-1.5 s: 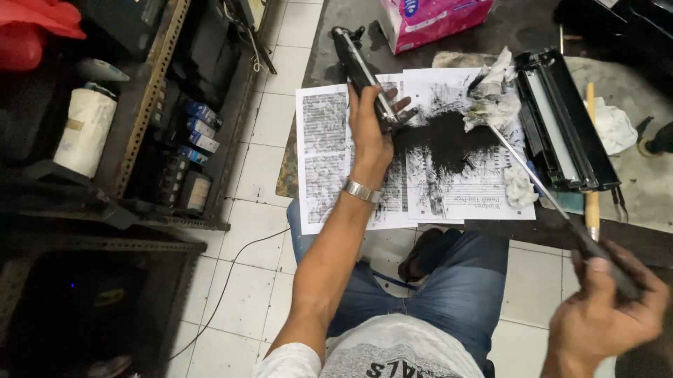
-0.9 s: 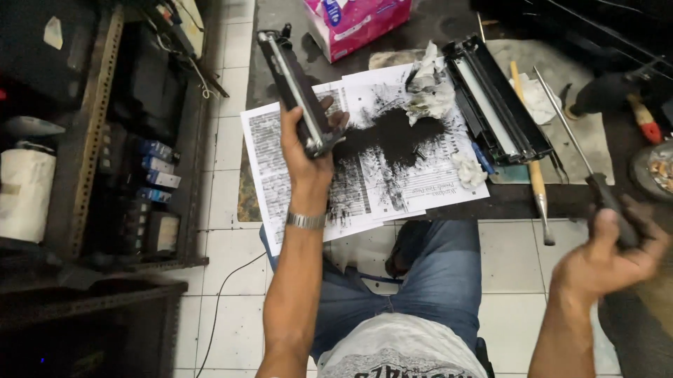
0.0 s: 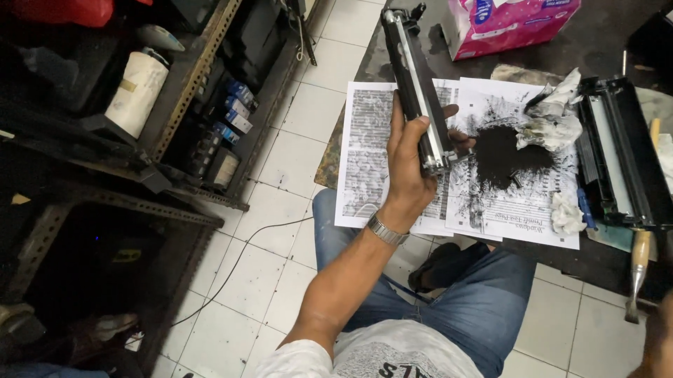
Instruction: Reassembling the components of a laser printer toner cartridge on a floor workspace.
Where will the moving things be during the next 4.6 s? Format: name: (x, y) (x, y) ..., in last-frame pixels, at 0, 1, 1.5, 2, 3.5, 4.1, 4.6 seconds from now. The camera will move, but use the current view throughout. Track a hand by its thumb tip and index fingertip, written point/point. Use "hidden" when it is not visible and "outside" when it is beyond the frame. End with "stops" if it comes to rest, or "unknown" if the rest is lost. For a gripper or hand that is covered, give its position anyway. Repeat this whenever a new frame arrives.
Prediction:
black toner cartridge half with roller: (416, 90) (417, 98) (421, 100) (417, 101) (444, 187) (445, 161) (448, 165)
small black plastic end cap: hidden (476, 166) (478, 170) (530, 203) hidden hidden hidden
left hand: (425, 118)/(402, 81) (436, 128)/(396, 93) (440, 130)/(404, 95) (416, 146)/(404, 94) (377, 194)/(432, 169) (336, 120)/(373, 146) (338, 110)/(368, 134)

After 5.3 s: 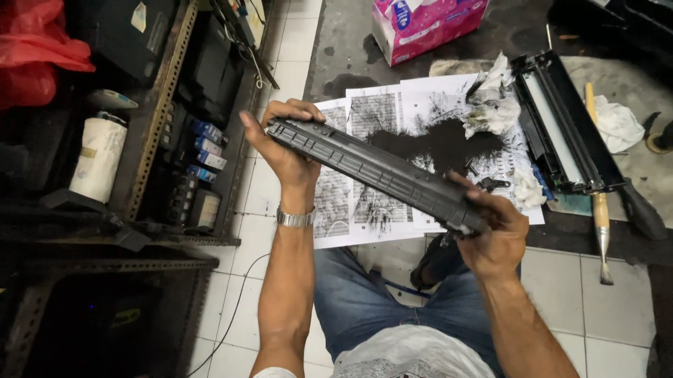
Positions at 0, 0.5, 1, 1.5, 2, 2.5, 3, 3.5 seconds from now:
black toner cartridge half with roller: (376, 173) (390, 145) (364, 134) (354, 138) (359, 139) (361, 137) (354, 133) (358, 129)
left hand: (241, 114)/(303, 120) (287, 77)/(334, 97) (347, 119)/(369, 117) (369, 138)/(376, 138) (373, 135)/(374, 123) (366, 132)/(368, 112) (349, 116)/(360, 106) (368, 120)/(377, 114)
right hand: (475, 226)/(472, 196) (493, 175)/(461, 146) (437, 177)/(423, 153) (481, 203)/(474, 183) (528, 214)/(530, 202) (513, 199)/(522, 193) (517, 216)/(523, 211) (654, 262)/outside

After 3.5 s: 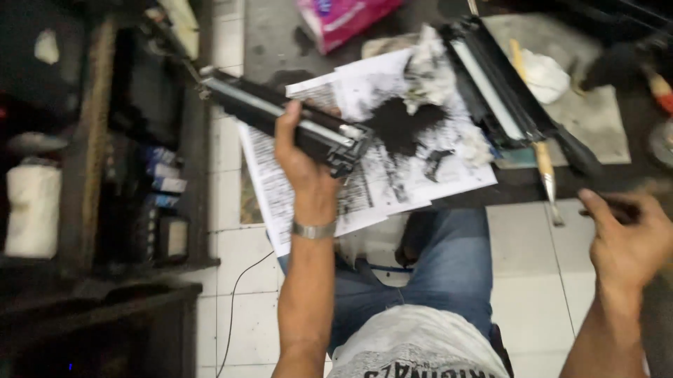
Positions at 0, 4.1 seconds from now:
black toner cartridge half with roller: (286, 121) (258, 136)
left hand: (293, 110)/(302, 103) (232, 121)/(248, 114)

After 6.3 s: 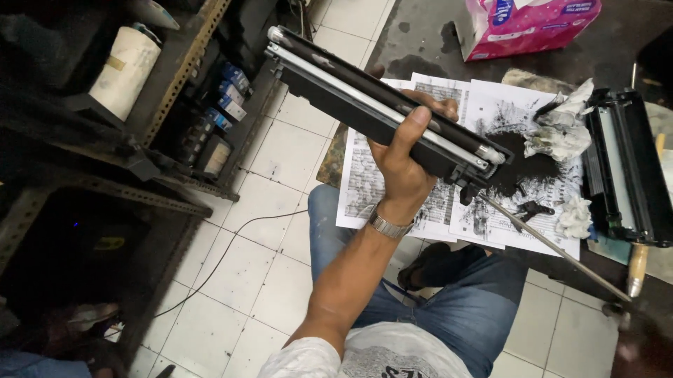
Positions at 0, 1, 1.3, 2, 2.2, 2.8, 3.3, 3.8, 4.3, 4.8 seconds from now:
black toner cartridge half with roller: (387, 113) (396, 111) (395, 111) (394, 111) (397, 111) (389, 111) (397, 111) (398, 111) (394, 109) (402, 112)
long black-handled screwdriver: (584, 268) (590, 277) (585, 279) (578, 280) (579, 281) (571, 281) (565, 290) (549, 299) (539, 296) (540, 305)
left hand: (421, 113)/(407, 87) (437, 124)/(418, 91) (434, 122)/(424, 104) (426, 116)/(420, 111) (425, 116)/(419, 111) (419, 114)/(415, 107) (422, 114)/(419, 112) (430, 124)/(421, 111) (432, 127)/(425, 115) (434, 130)/(429, 110)
right hand: outside/(644, 304) (652, 300)/(627, 296) (645, 314)/(655, 296) (656, 345)/(670, 321) outside/(642, 301) (659, 351)/(650, 321) (638, 346)/(610, 340) (587, 351)/(597, 336) (584, 341)/(563, 329) (571, 338)/(573, 324)

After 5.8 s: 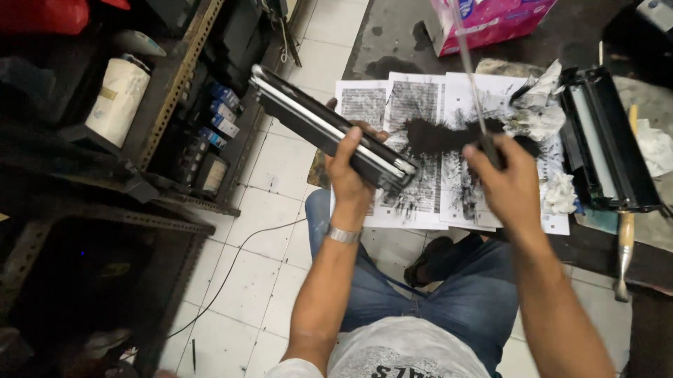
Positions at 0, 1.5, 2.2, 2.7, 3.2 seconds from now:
black toner cartridge half with roller: (332, 128) (400, 139) (385, 131) (388, 132) (391, 132)
long black-handled screwdriver: (476, 100) (464, 65) (470, 203) stops
left hand: (351, 125)/(349, 119) (421, 161)/(428, 141) (402, 151)/(408, 101) (406, 154)/(414, 104) (414, 158)/(413, 106)
right hand: (459, 152)/(470, 155) (433, 123)/(456, 112) (487, 252)/(492, 219) (484, 250)/(487, 219) (484, 251)/(485, 224)

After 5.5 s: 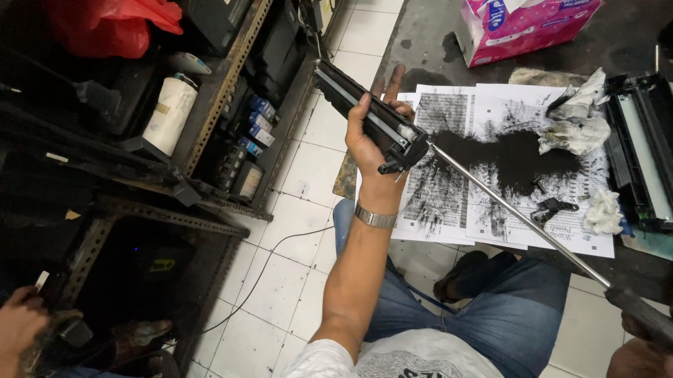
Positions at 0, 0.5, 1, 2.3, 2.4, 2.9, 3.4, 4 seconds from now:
left hand: (366, 100)/(375, 90) (368, 99)/(380, 81) (371, 102)/(368, 76) (386, 104)/(396, 97) (386, 105)/(396, 98) (387, 107)/(401, 92) (389, 101)/(401, 90) (393, 107)/(398, 100)

